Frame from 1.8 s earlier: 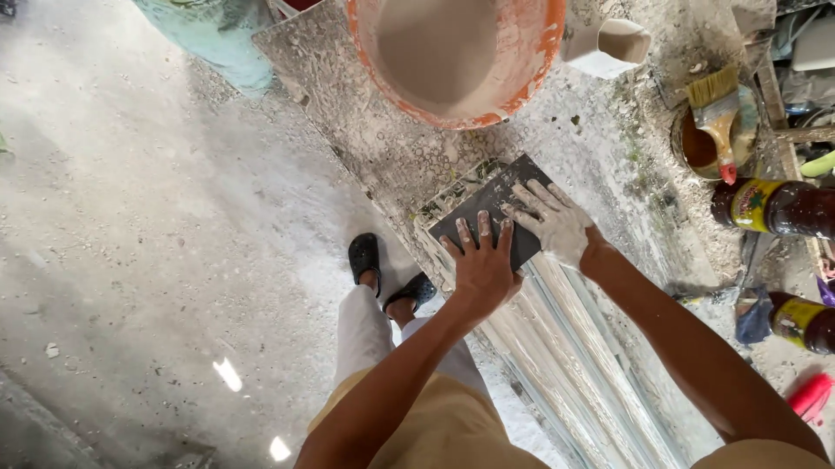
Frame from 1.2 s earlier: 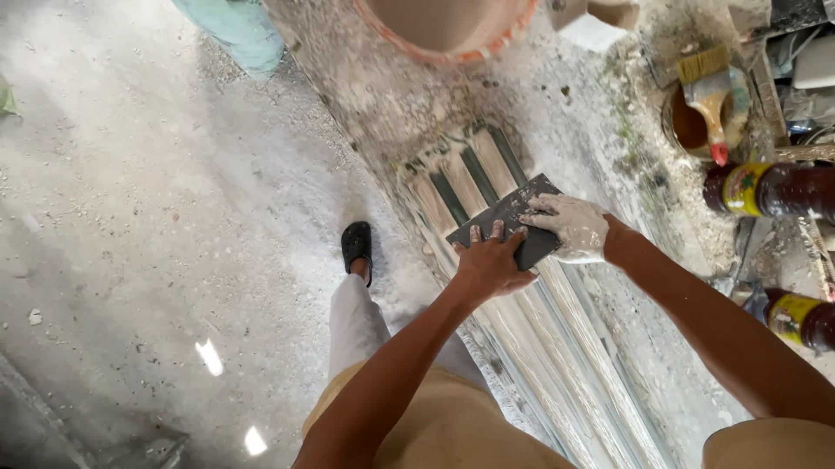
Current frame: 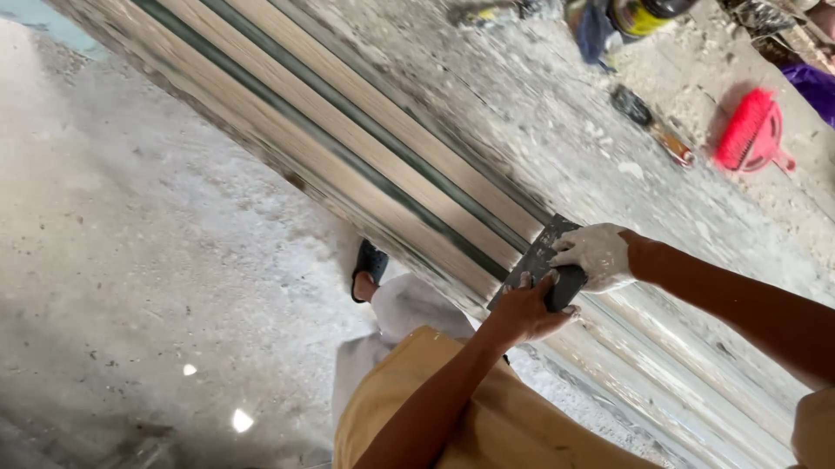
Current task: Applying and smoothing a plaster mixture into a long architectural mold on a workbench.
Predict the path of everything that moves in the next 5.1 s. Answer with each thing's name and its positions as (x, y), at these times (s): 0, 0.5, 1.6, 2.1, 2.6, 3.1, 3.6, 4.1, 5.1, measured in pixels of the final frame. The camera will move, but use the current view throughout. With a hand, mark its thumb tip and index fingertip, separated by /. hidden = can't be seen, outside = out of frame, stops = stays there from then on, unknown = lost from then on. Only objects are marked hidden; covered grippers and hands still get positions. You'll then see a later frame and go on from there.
dark rectangular scraper plate: (539, 264) (656, 350) outside outside outside outside outside (416, 250) (405, 266)
left hand: (579, 309)/(553, 266) (715, 406)/(672, 349) outside outside outside outside outside (381, 299)/(401, 282) (369, 273)/(398, 250)
right hand: (568, 282)/(554, 260) (699, 371)/(675, 349) outside outside outside outside outside (414, 309)/(432, 270) (416, 311)/(423, 270)

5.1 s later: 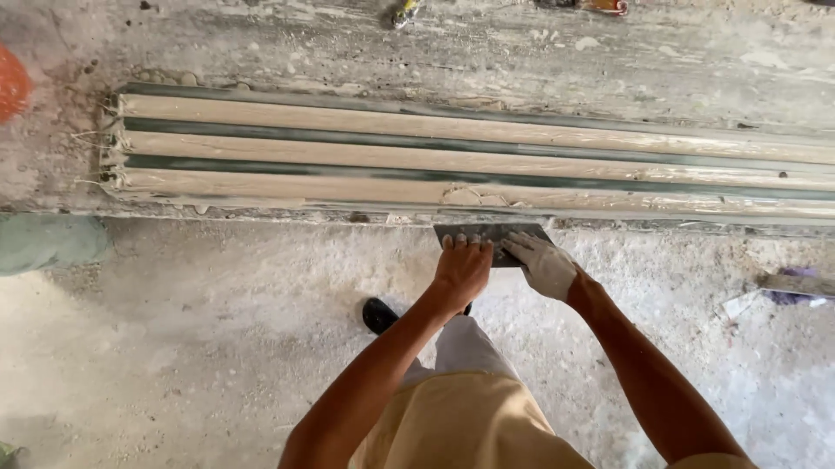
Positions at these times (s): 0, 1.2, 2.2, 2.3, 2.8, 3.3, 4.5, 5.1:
dark rectangular scraper plate: (496, 242) (297, 284) (157, 362) (154, 373) (194, 271) (193, 286) (493, 220) (770, 192)
putty knife with yellow-black handle: (407, 10) (415, 4) (272, 149) (275, 144) (289, 122) (301, 100) (301, 100) hidden
left hand: (482, 262)/(485, 237) (316, 321)/(305, 318) (191, 390)/(175, 381) (189, 404)/(167, 393) (224, 296)/(199, 276) (220, 310)/(185, 290) (530, 227)/(490, 214) (833, 200)/(745, 189)
right hand: (523, 261)/(506, 236) (396, 36)/(404, 29) (287, 152)/(283, 136) (292, 105)/(299, 83) (194, 174)/(178, 112) (227, 263)/(185, 271) (520, 216)/(499, 212) (810, 187)/(780, 181)

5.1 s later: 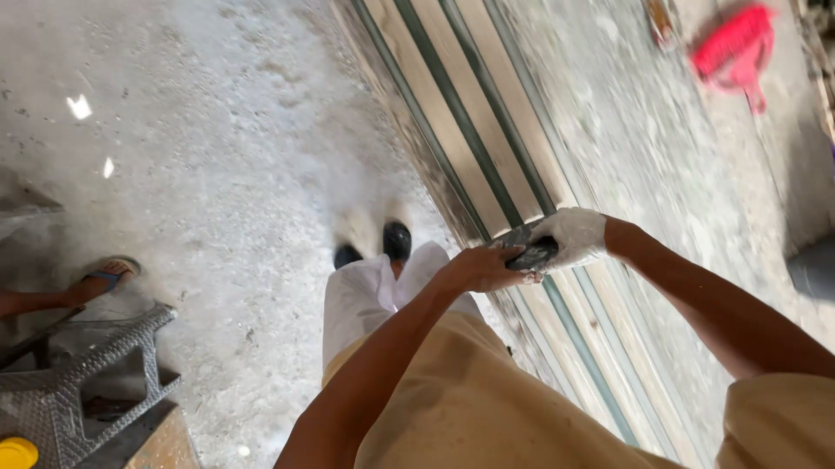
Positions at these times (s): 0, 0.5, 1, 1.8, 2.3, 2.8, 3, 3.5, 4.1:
dark rectangular scraper plate: (524, 246) (594, 397) outside outside outside (546, 456) (552, 441) (551, 443) (423, 382)
left hand: (538, 281)/(520, 242) (611, 449)/(586, 396) outside outside outside (514, 468)/(536, 466) (519, 442)/(546, 432) (523, 446)/(533, 435) (378, 419)/(390, 398)
right hand: (543, 267)/(538, 250) (607, 417)/(599, 399) outside outside outside (515, 458)/(548, 448) (522, 449)/(553, 434) (539, 468)/(553, 439) (572, 395)/(573, 390)

